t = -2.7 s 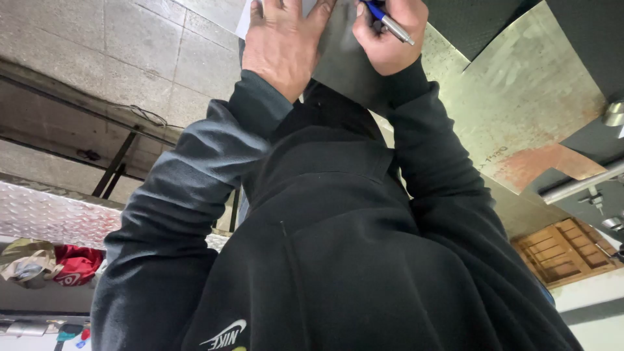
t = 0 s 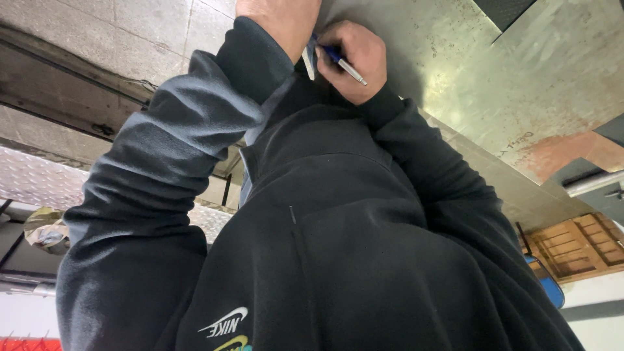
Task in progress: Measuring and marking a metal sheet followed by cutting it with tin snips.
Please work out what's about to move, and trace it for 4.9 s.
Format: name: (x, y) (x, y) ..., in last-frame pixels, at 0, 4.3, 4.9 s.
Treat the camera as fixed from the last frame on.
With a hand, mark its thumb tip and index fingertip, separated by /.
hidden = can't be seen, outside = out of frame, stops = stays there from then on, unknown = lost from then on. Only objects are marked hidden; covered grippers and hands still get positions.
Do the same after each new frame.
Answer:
blue and silver pen: (342, 63) outside hidden
right hand: (316, 51)/(325, 41) outside outside

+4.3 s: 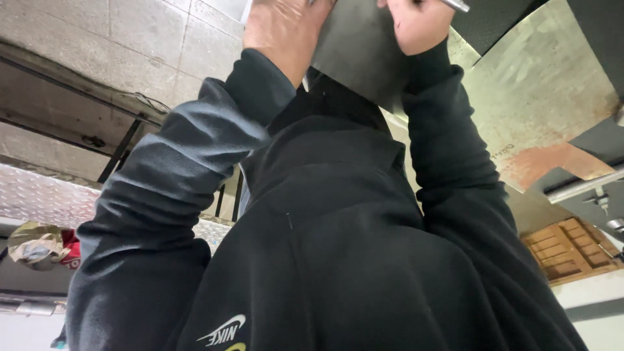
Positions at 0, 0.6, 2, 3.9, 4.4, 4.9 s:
blue and silver pen: (452, 4) hidden hidden (438, 187) (476, 180) (593, 275)
left hand: (297, 13)/outside (292, 24)/outside (294, 27)/outside unknown
right hand: (390, 1)/(394, 6) outside unknown

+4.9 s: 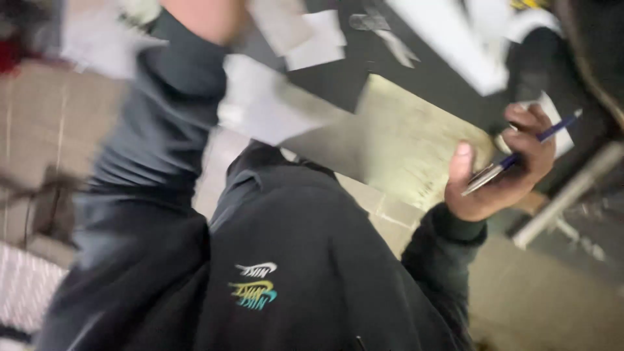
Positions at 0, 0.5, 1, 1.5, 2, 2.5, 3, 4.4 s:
blue and silver pen: (522, 153) (369, 152) (376, 159) (382, 159) (382, 149) (386, 149) (384, 146) (387, 154)
long flat metal strip: (450, 37) (287, 114) (309, 113) (313, 113) (304, 104) (308, 106) (310, 107) (320, 111)
left hand: outside (279, 111)/(280, 105) (234, 107)/(230, 95) (238, 110)/(237, 70) (238, 109)/(236, 67) (238, 109)/(235, 68) (236, 111)/(235, 70) (242, 111)/(248, 71)
right hand: (466, 143)/(509, 134) (352, 162)/(359, 141) (356, 162)/(369, 147) (361, 160)/(375, 147) (363, 153)/(374, 140) (369, 154)/(377, 140) (367, 152)/(376, 138) (369, 158)/(380, 141)

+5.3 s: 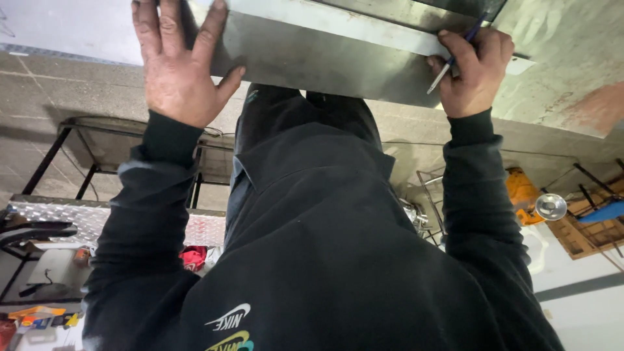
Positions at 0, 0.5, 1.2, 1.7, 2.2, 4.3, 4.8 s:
blue and silver pen: (455, 55) (458, 47) (435, 56) (354, 41) (366, 45) (407, 41) (411, 39)
long flat metal strip: (366, 29) (365, 27) (363, 21) (331, 13) (322, 15) (365, 23) (354, 23)
left hand: (225, 79)/(215, 19) (222, 80)/(210, 22) (235, 68)/(217, 7) (229, 66)/(215, 11) (182, 39)/(144, 3) unknown
right hand: (436, 66)/(445, 40) (434, 63)/(445, 39) (410, 65)/(421, 38) (340, 35)/(340, 26) (353, 42)/(353, 37) (398, 46)/(403, 28) (399, 49)/(402, 32)

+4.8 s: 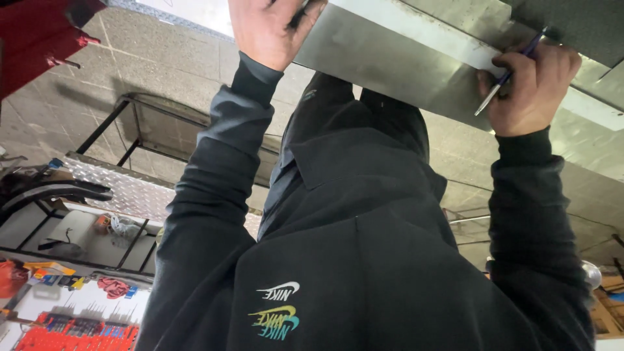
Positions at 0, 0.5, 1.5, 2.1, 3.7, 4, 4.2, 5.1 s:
blue and silver pen: (511, 71) (509, 71) (503, 74) (493, 82) (486, 93) (487, 88) (488, 86) (491, 74)
long flat metal strip: (456, 44) (456, 40) (493, 41) (507, 56) (483, 72) (488, 82) (490, 87) (505, 119)
right hand: (493, 79)/(507, 62) (493, 80)/(505, 66) (492, 85)/(495, 60) (495, 78)/(496, 58) (497, 85)/(488, 70) unknown

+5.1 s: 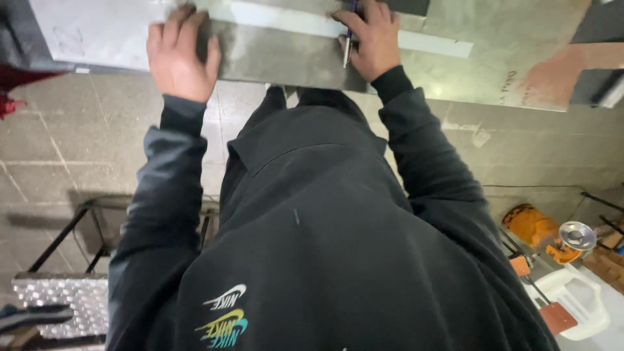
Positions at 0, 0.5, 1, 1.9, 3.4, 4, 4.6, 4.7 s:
blue and silver pen: (350, 31) outside outside outside hidden hidden hidden hidden
long flat metal strip: (327, 26) outside stops
digital caliper: hidden outside outside (611, 80) (349, 55) (379, 53) (380, 47) (379, 47)
left hand: (206, 47)/(199, 20) (208, 80)/(202, 64) (223, 93)/(220, 88) (246, 86)/(247, 78) (266, 61)/(262, 55) (350, 22)/(355, 4) (338, 49)/(363, 5) (338, 51)/(360, 5)
right hand: (348, 36)/(339, 14) outside (531, 40)/(544, 24) (609, 106)/outside (341, 97)/(354, 84) (339, 105)/(354, 100) (338, 100)/(356, 96) (338, 99)/(355, 95)

